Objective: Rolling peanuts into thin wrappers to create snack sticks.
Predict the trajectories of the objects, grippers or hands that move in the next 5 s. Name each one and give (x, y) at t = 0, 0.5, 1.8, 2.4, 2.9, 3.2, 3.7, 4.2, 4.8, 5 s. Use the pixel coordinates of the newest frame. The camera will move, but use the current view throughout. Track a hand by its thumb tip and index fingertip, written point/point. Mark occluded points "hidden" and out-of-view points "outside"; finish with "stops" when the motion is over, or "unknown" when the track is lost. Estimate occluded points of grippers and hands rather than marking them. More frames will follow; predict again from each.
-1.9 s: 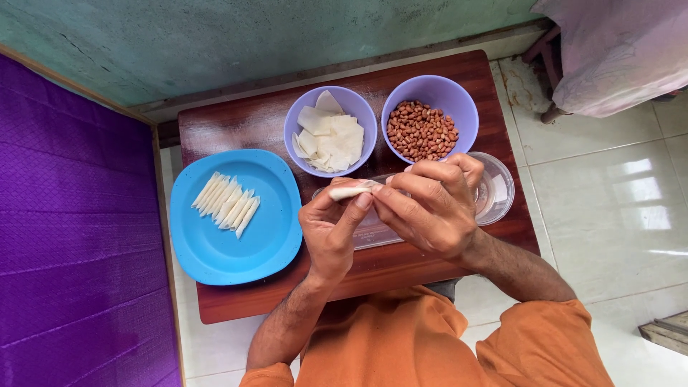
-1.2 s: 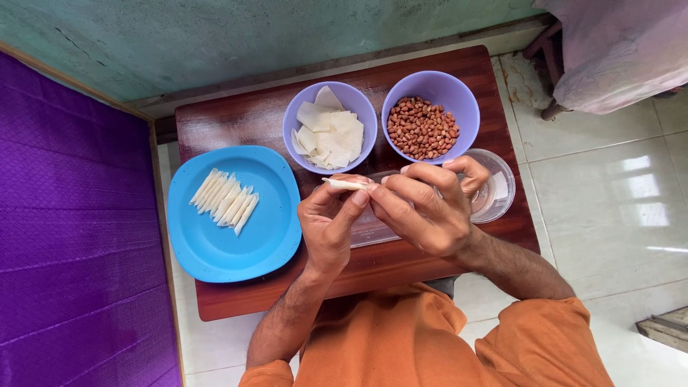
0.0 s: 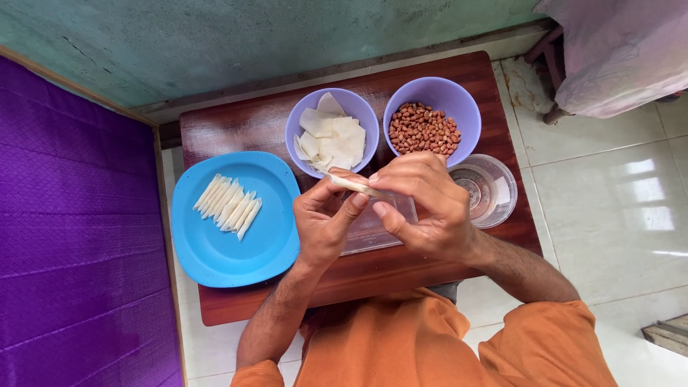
rolled white snack stick: (354, 186) (353, 184) (354, 197) (356, 200) (359, 202) (362, 204) (355, 208) (319, 211) (251, 218) (233, 222)
left hand: (370, 196)/(367, 189) (374, 195)/(371, 191) (376, 210)/(352, 175) (372, 211)/(348, 180) (367, 211)/(361, 203) (368, 218)/(359, 196) (359, 216)/(350, 208) (323, 218)/(291, 192) (263, 220)/(216, 199) (251, 225)/(184, 208)
right hand: (375, 203)/(371, 186) (372, 198)/(366, 190) (372, 194)/(371, 202) (370, 193)/(373, 196) (365, 199)/(367, 203) (368, 198)/(371, 201) (358, 203)/(362, 209) (323, 214)/(319, 197) (275, 215)/(260, 213) (259, 220)/(246, 221)

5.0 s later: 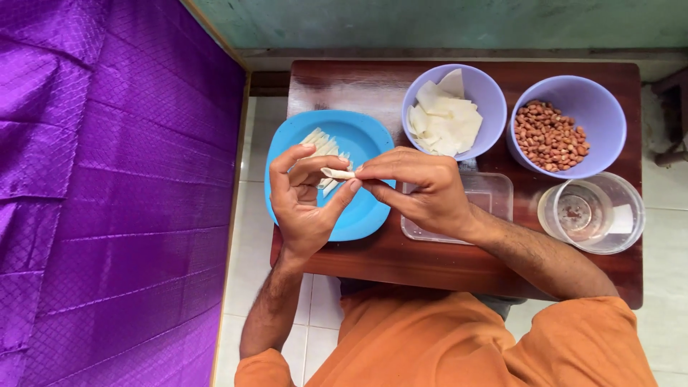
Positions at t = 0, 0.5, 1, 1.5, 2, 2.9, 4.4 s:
rolled white snack stick: (344, 174) (331, 174) (341, 173) (341, 171) (341, 179) (331, 208) (327, 195)
left hand: (355, 183)/(308, 148) (342, 185)/(287, 157) (348, 189)/(312, 171) (350, 184)/(346, 178) (352, 186)/(346, 179) (335, 210)/(331, 206) (326, 198)/(323, 199)
right hand: (368, 180)/(360, 176) (351, 188)/(349, 181) (360, 181)/(354, 179) (356, 176)/(352, 173) (370, 166)/(358, 157) (342, 198)/(348, 198) (340, 186)/(344, 185)

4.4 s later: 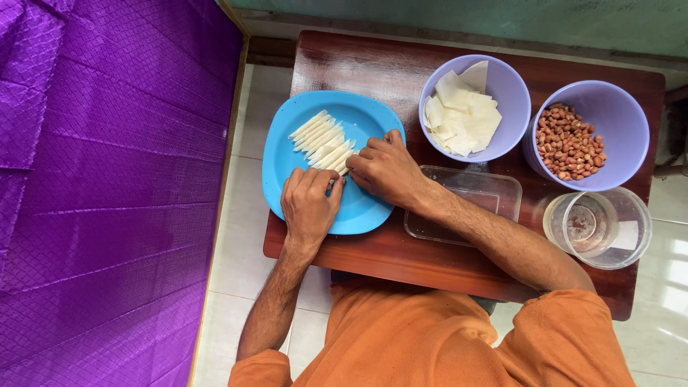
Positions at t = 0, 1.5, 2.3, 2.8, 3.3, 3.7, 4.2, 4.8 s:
rolled white snack stick: (339, 175) (340, 172) (338, 173) (340, 171) (356, 165) stops
thin white wrapper sheet: hidden hidden hidden hidden hidden hidden (472, 103) (519, 102)
left hand: (338, 179)/(335, 179) (339, 171)/(334, 172) (342, 168)/(332, 157) (335, 167)/(321, 155) (336, 156)/(331, 163) (418, 137)/(421, 140) (457, 117)/(456, 93) (506, 81)/(522, 61)
right hand: (353, 167)/(358, 167) (351, 168)/(357, 167) (353, 169)/(359, 168) (352, 157)/(351, 154) (393, 164)/(380, 162) (515, 154)/(510, 146) (493, 102)/(499, 103) (525, 109)/(520, 73)

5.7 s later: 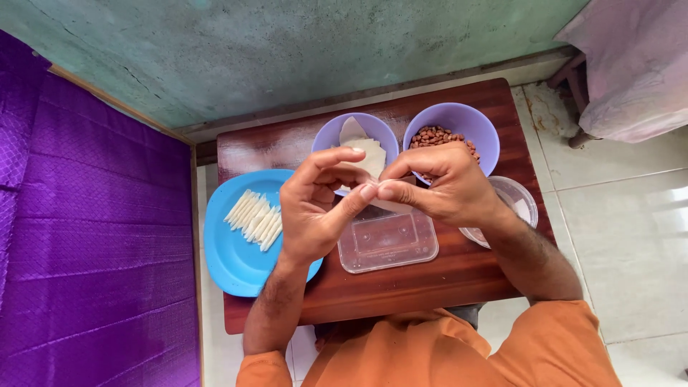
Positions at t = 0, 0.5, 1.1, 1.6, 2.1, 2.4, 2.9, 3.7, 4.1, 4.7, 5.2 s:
thin white wrapper sheet: (389, 199) (400, 190) (391, 191) (386, 187) (398, 190) (388, 188) (383, 192) (396, 191) (388, 190) (373, 183) (390, 190)
left hand: (374, 189)/(362, 152) (375, 197)/(359, 169) (385, 201)/(382, 188) (364, 188)/(362, 190) (384, 199)/(379, 182) (363, 182)/(362, 184) (385, 217)/(373, 163) (377, 216)/(375, 207) (383, 206)/(374, 175) (349, 178)/(347, 174) (374, 198)/(354, 154)
right hand: (379, 192)/(379, 196) (403, 184)/(404, 180) (388, 193)/(389, 184) (406, 183)/(412, 155) (387, 197)/(393, 153) (395, 188)/(402, 147) (399, 186)/(408, 137) (411, 181)/(427, 128) (390, 199)/(400, 143) (404, 191)/(408, 139) (401, 182)/(409, 133)

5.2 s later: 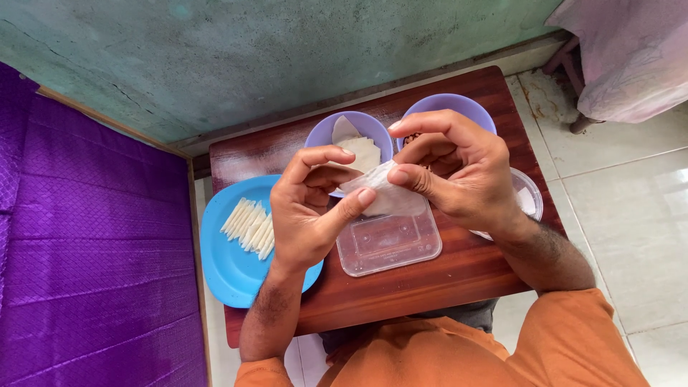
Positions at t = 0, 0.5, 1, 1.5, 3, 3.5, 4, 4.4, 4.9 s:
thin white wrapper sheet: (383, 190) (380, 181) (374, 178) (382, 173) (373, 167) (375, 166) (377, 162) (376, 170) (379, 187)
left hand: (368, 200)/(344, 158) (365, 195)/(368, 182) (360, 196)/(351, 175) (366, 203)/(357, 176) (362, 203)/(348, 159) (355, 198)/(346, 175) (358, 209)/(355, 195) (340, 212)/(325, 170) (368, 201)/(322, 152)
right hand: (393, 182)/(397, 133) (388, 192)/(393, 133) (401, 182)/(407, 130) (408, 166)/(430, 119) (397, 177)/(393, 160) (400, 174)/(398, 162) (404, 192)/(395, 169) (398, 206)/(403, 195) (386, 200)/(390, 143)

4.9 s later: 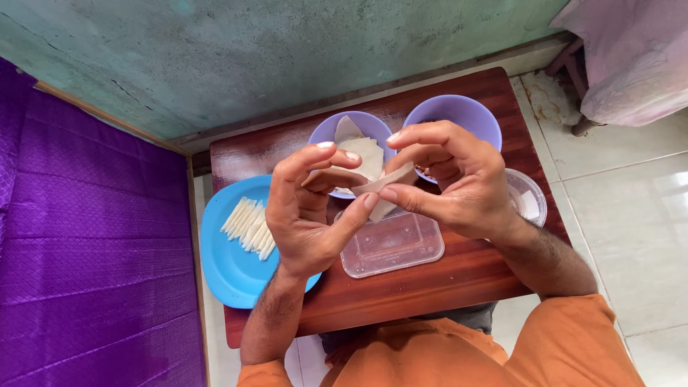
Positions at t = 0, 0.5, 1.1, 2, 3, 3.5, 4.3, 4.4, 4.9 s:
thin white wrapper sheet: (384, 188) (385, 191) (368, 189) (389, 192) (394, 183) (397, 182) (375, 169) (371, 164) (379, 158)
left hand: (372, 202)/(327, 152) (384, 216)/(358, 148) (347, 189)/(318, 141) (376, 195)/(370, 183) (368, 206)/(346, 145) (364, 200)/(348, 145) (396, 183)/(358, 164) (382, 180)/(349, 156) (357, 172)/(343, 129)
right hand: (390, 201)/(396, 144) (402, 189)/(407, 134) (395, 195)/(393, 146) (387, 194)/(398, 133) (414, 174)/(425, 117) (421, 165)/(430, 116) (408, 162)/(397, 125) (410, 160)/(398, 121) (384, 161)/(397, 101)

